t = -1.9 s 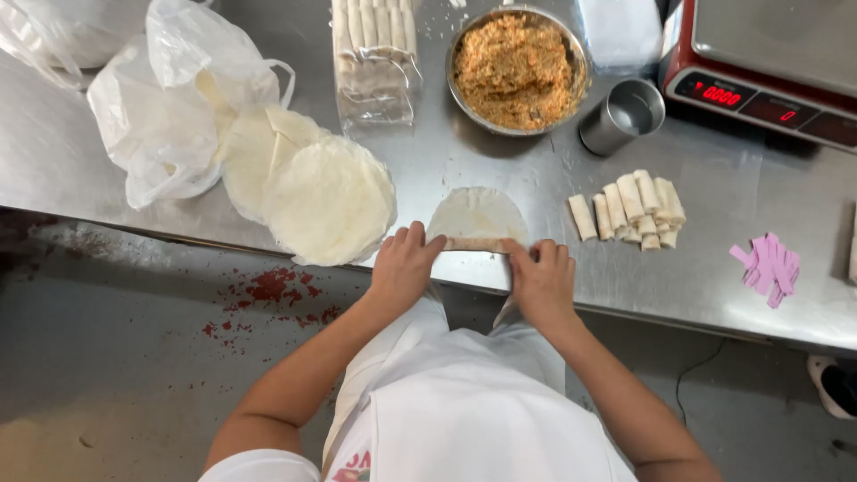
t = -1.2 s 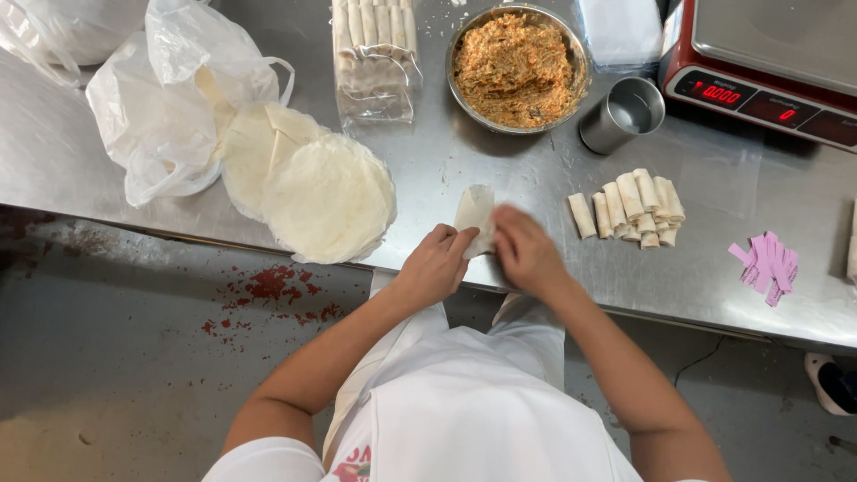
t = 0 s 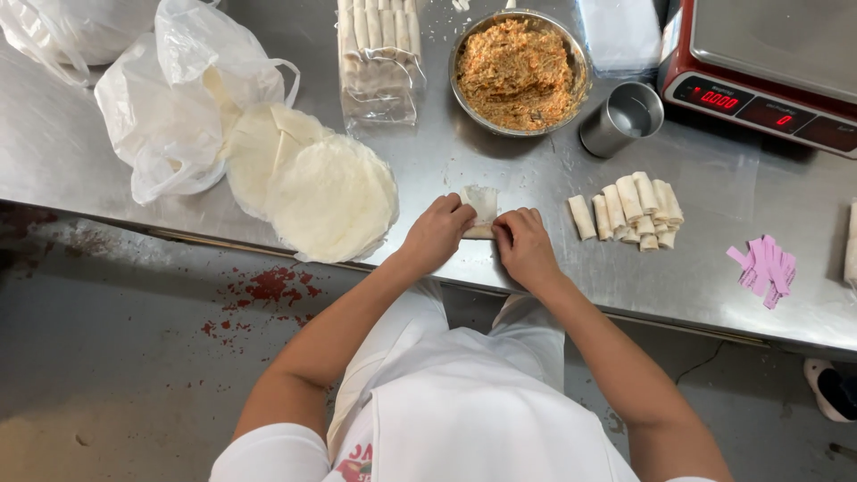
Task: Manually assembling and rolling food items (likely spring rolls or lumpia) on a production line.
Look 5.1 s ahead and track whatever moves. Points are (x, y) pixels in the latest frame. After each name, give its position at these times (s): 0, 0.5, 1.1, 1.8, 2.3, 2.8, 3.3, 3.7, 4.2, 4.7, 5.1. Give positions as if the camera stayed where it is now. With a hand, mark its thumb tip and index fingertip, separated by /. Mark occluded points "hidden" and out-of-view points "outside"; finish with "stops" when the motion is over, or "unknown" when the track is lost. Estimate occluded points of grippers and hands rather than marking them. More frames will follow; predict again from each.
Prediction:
spring roll wrapper with filling: (479, 218) (478, 208) (476, 192) (480, 248) (481, 244) (479, 244) (590, 205) stops
spring roll wrapper with filling: hidden hidden hidden hidden hidden hidden (330, 196) (332, 196) (339, 199) (339, 196) (207, 131)
left hand: (472, 221)/(469, 221) (464, 209)/(467, 205) (463, 189)/(462, 185) (472, 260)/(469, 248) (462, 260)/(473, 241) (485, 255)/(479, 240) (373, 224)/(363, 215) (376, 230)/(363, 219) (318, 192)/(313, 193) (349, 209)/(333, 190) (184, 115)/(175, 124)
right hand: (495, 229)/(497, 228) (493, 214)/(494, 213) (484, 186)/(497, 190) (489, 255)/(489, 243) (482, 269)/(497, 233) (466, 261)/(472, 239) (565, 208)/(584, 196) (387, 255)/(381, 228) stops

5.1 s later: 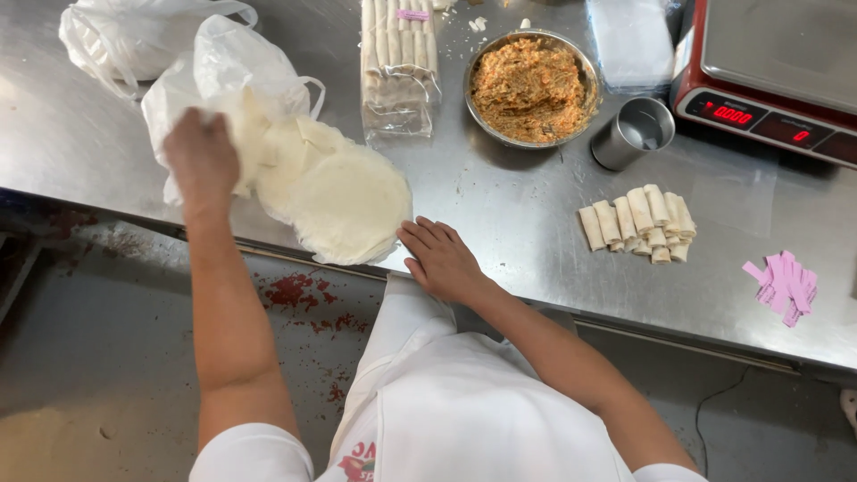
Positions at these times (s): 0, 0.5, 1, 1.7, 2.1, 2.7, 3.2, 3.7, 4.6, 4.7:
spring roll wrapper with filling: (244, 137) (324, 180) (358, 183) (499, 232) (495, 243) stops
metal fork: hidden hidden hidden hidden hidden (571, 128) (541, 115) (532, 205) (548, 113) (546, 136)
left hand: (224, 122)/(216, 129) (300, 155)/(290, 151) (356, 185)/(366, 168) (466, 269)/(474, 265) (489, 272)/(488, 261) (494, 281)/(470, 240) (491, 280)/(469, 241) (478, 286)/(471, 284) stops
right hand: (406, 261)/(400, 234) (362, 275)/(355, 229) (398, 235)/(425, 165) (562, 251)/(550, 233) (602, 146)/(626, 127) (558, 135)/(574, 127) (567, 114)/(553, 119) (573, 195)/(565, 196) (587, 115)/(570, 114) (597, 134)/(576, 132)

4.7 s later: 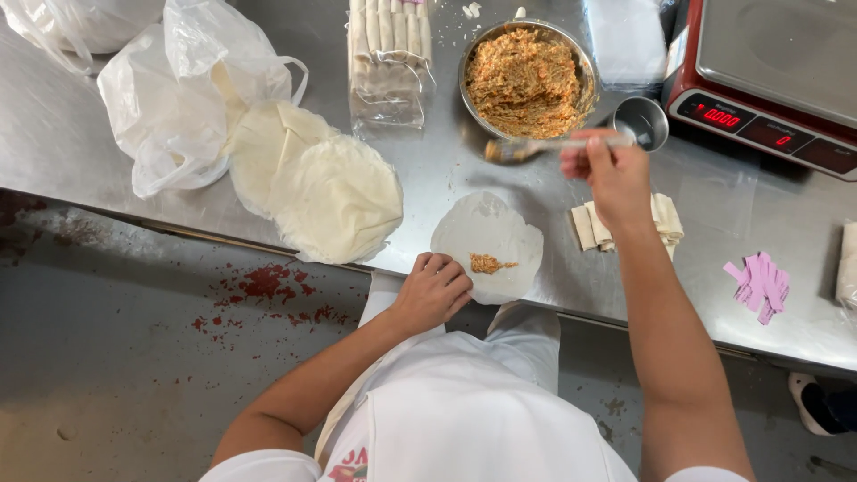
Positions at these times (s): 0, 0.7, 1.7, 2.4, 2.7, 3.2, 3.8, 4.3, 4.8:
spring roll wrapper with filling: (487, 246) (499, 228) (488, 237) (487, 224) (488, 228) (489, 220) (488, 206) (490, 192) (489, 258)
metal fork: (556, 143) (521, 144) stops
left hand: (470, 290)/(466, 288) (488, 231)/(483, 220) (442, 255)/(457, 246) (475, 256)/(481, 249) (478, 241)/(481, 238) (473, 235)/(478, 230) (473, 207)/(476, 203) (475, 199)/(475, 190) (472, 267)/(473, 258)
right hand: (598, 138)/(576, 134) (526, 210)/(527, 210) (514, 269)/(510, 250) (485, 260)/(481, 248) (504, 244)/(507, 241) (499, 235)/(500, 226) (500, 209)/(507, 207) (497, 201)/(497, 189) (501, 264)/(504, 252)

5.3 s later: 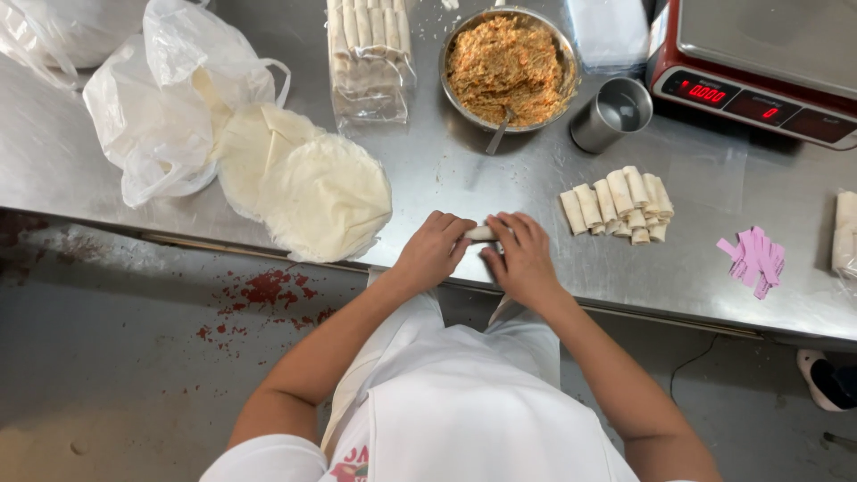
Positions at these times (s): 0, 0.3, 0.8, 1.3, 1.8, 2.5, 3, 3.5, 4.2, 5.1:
spring roll wrapper with filling: (481, 233) (481, 243) (600, 189) stops
spring roll wrapper with filling: hidden (328, 196) (326, 200) (249, 161) (488, 207) (463, 232) (462, 225) (465, 230) (465, 230) (469, 223)
metal fork: (499, 131) (499, 131) (499, 131) (499, 131) (499, 131) (499, 131) (515, 113) (517, 99) (566, 205) (524, 120)
left hand: (468, 241)/(473, 226) (490, 249)/(480, 238) (408, 235)/(407, 223) (231, 147)/(244, 142) (451, 191)/(462, 183) (464, 278)/(473, 272) (480, 250)/(489, 250) (487, 281)/(494, 275) (465, 262)/(454, 259) (438, 235)/(432, 228)
right hand: (484, 249)/(489, 219) (470, 260)/(474, 235) (590, 196)/(615, 202) (463, 241)/(468, 214) (522, 196)/(517, 190) (507, 180)/(514, 163) (515, 109)/(519, 108) (537, 99)/(524, 98) (579, 177)/(575, 202) (506, 235)/(521, 243)

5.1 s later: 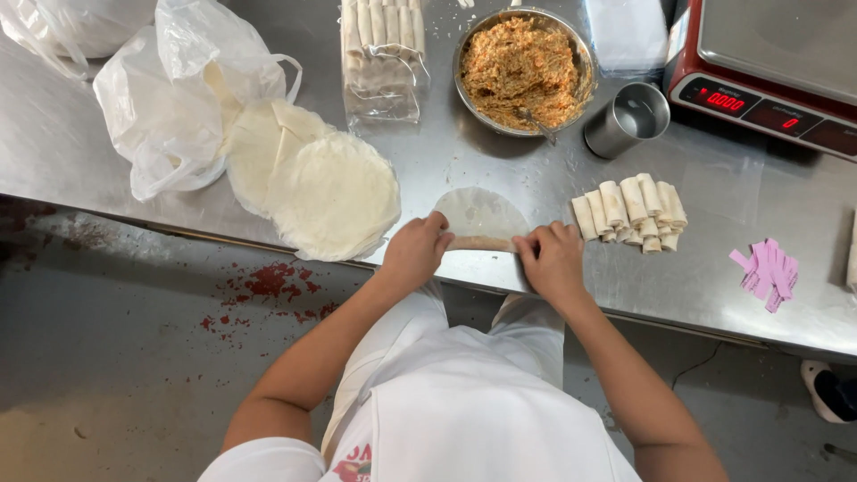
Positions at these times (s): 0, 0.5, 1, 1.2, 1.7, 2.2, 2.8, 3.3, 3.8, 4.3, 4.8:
spring roll wrapper with filling: (479, 228) (478, 224) (475, 214) (478, 221) (477, 224) (480, 219) (478, 207) (477, 192) (486, 203) (490, 258) (515, 247)
left hand: (447, 239)/(442, 231) (432, 246)/(444, 237) (466, 244)/(474, 237) (474, 250)/(477, 235) (471, 256)/(475, 238) (475, 221)/(474, 219) (468, 200)/(468, 195) (462, 188)/(467, 183) (476, 210)/(469, 198) (471, 254)/(475, 240) (486, 250)/(476, 233)
right hand: (516, 241)/(531, 249) (514, 257)/(504, 237) (473, 252)/(474, 242) (507, 220)/(513, 194) (465, 190)/(455, 181) (499, 226)/(497, 225) (495, 201)/(499, 203) (484, 185)/(498, 187) (486, 209)/(492, 199) (511, 244)/(509, 240) (511, 254)/(525, 241)

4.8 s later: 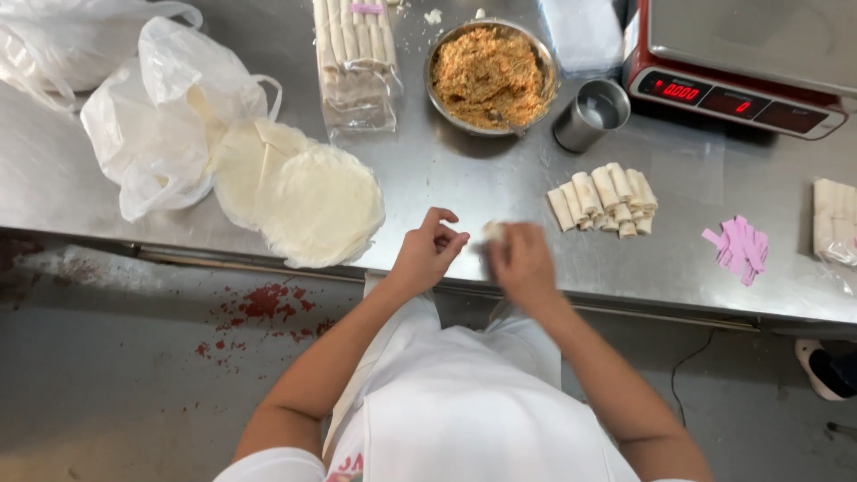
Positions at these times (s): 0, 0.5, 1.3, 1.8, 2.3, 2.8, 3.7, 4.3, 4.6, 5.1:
spring roll wrapper with filling: (493, 234) (586, 172) (587, 175) (587, 175) (587, 175) (587, 175) (587, 175) (587, 175) (587, 175) hidden
thin round spring roll wrapper: (321, 204) (321, 204) (315, 200) (315, 196) (322, 194) (125, 165) (463, 228) stops
metal fork: (508, 125) (508, 125) (508, 125) (508, 125) (508, 125) (508, 125) (508, 125) (508, 125) (508, 125) (518, 96)
left hand: (465, 239)/(454, 224) (370, 241)/(364, 218) (360, 218)/(358, 218) (362, 226)/(360, 232) (316, 194)/(311, 202) (71, 149)/(83, 145) (427, 258)/(442, 263) (468, 264)/(433, 219) stops
right hand: (490, 242)/(502, 229) (574, 185)/(599, 166) (383, 236)/(376, 210) (393, 234)/(375, 215) (393, 237)/(375, 219) (384, 242)/(372, 216) (550, 166)/(558, 151) (451, 211)/(449, 187) (484, 146)/(490, 142) (541, 93)/(532, 91)

